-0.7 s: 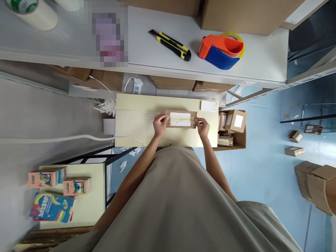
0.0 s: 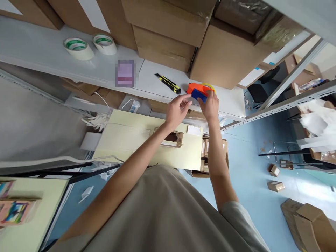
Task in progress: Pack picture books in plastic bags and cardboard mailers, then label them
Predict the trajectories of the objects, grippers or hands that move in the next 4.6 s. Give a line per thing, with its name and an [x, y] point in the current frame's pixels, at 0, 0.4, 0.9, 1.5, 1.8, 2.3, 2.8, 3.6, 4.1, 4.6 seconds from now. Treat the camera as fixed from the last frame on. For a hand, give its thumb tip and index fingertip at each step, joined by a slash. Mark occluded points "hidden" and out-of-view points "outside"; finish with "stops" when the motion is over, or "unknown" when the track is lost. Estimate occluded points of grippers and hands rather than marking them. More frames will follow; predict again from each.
small cardboard mailer box: [169, 138] [169, 138] [169, 138] [169, 138] [169, 138] [169, 138] [169, 138] [162, 135] [161, 137] [161, 139]
orange and blue tape dispenser: [200, 92] [201, 91] [178, 129] [161, 140] [154, 147] [155, 152] [165, 152] [160, 132] [160, 134] [162, 136]
left hand: [190, 102]/[191, 97] [184, 112]/[186, 110] [164, 140]/[166, 137] [143, 134]/[149, 136] [135, 133]/[142, 136] [137, 137]/[142, 142] [141, 135]/[145, 139] [159, 133]/[159, 136] [163, 145]/[164, 130] [162, 142]/[161, 138]
right hand: [199, 96]/[203, 90] [195, 92]/[201, 90] [169, 134]/[172, 132] [148, 146]/[157, 143] [142, 155]/[154, 150] [144, 154]/[157, 155] [147, 152]/[166, 156] [145, 134]/[159, 136] [144, 137]/[158, 137] [147, 140]/[161, 139]

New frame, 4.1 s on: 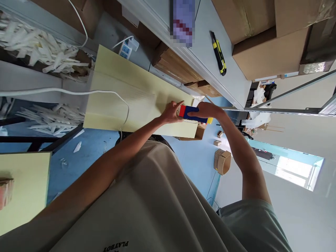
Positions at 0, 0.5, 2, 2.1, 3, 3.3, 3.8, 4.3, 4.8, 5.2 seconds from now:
small cardboard mailer box: [178, 111] [179, 113] [180, 116] [180, 116] [177, 116] [179, 117] [178, 117] [177, 116] [188, 118] [188, 118]
orange and blue tape dispenser: [194, 114] [195, 116] [191, 118] [191, 117] [195, 118] [213, 122] [206, 124] [200, 122] [207, 119] [241, 93]
left hand: [181, 120]/[182, 104] [178, 116]/[178, 112] [169, 113]/[168, 113] [168, 113]/[168, 113] [167, 113]/[163, 111] [170, 113]/[168, 111] [171, 113]/[168, 111] [171, 113]/[168, 111] [195, 110]/[198, 102] [240, 105]/[248, 99]
right hand: [185, 116]/[198, 118] [185, 119]/[198, 119] [188, 120]/[189, 116] [188, 121]/[189, 116] [191, 122]/[192, 118] [208, 125]/[212, 124] [202, 126]/[205, 125] [198, 125]/[197, 124] [208, 122]/[206, 122] [236, 99]/[237, 93]

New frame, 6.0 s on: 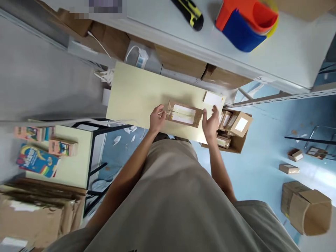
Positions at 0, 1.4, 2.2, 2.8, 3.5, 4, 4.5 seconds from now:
small cardboard mailer box: [184, 114] [174, 101] stops
white shipping label: [213, 99] [213, 99] [213, 99] [213, 98] [214, 96] [204, 92] [202, 92]
left hand: [165, 109]/[164, 106] [156, 115]/[158, 112] [200, 104]/[203, 101] [201, 104]/[202, 101] unknown
right hand: [206, 110]/[213, 103] [187, 118]/[186, 115] [216, 106]/[217, 106] [217, 105]/[216, 105] [216, 100]/[212, 99] [207, 90]/[205, 98] [205, 91]/[204, 98]

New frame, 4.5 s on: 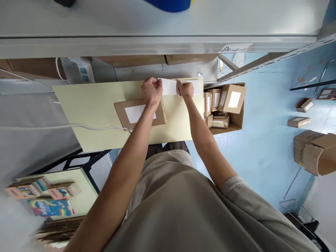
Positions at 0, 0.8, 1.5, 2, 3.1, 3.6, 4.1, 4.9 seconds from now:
white shipping label: [169, 87] [158, 117] [133, 142] [47, 168] outside outside outside [50, 167]
left hand: [164, 77]/[163, 83] [162, 130]/[158, 122] [142, 150]/[146, 148] [87, 168]/[96, 163] [61, 161]/[62, 161] unknown
right hand: [176, 79]/[178, 90] [170, 102]/[172, 110] [149, 127]/[159, 129] [85, 144]/[108, 142] [13, 188]/[31, 188] outside/[25, 190] [25, 182]/[60, 173] [69, 168]/[92, 158]

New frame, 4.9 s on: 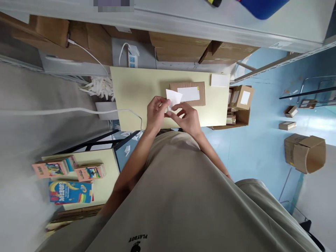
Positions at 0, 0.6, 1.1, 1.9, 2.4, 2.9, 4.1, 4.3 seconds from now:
small cardboard mailer box: [188, 94] [188, 94] [188, 94] [188, 94] [188, 94] [188, 94] [181, 98] [190, 107]
white shipping label: [174, 98] [180, 104] [180, 97] [181, 94] [182, 94] [179, 95] [171, 96] [184, 103]
left hand: [170, 99]/[165, 104] [181, 101]/[178, 105] [179, 97]/[175, 100] [175, 95]/[176, 97] [175, 95]/[176, 97] [175, 95]/[175, 97] [177, 101]/[168, 99] [186, 114]/[178, 114]
right hand: [166, 111]/[171, 111] [198, 102]/[197, 107] [198, 92]/[199, 99] [197, 90]/[196, 94] [195, 92]/[197, 95] [187, 89]/[190, 93] [183, 94]/[190, 86] [202, 107]/[208, 101]

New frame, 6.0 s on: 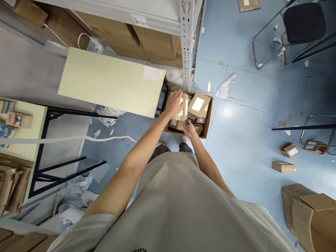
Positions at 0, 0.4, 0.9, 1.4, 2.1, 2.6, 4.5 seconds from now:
blue picture book: [5, 133] [5, 133] [5, 133] [5, 133] [5, 133] [5, 133] outside
left hand: [184, 102]/[184, 92] [166, 127]/[170, 123] [102, 132]/[105, 127] [20, 152]/[23, 147] outside outside outside
right hand: [188, 121]/[184, 121] [183, 128]/[181, 126] [114, 130]/[118, 128] [25, 137]/[44, 136] outside outside unknown

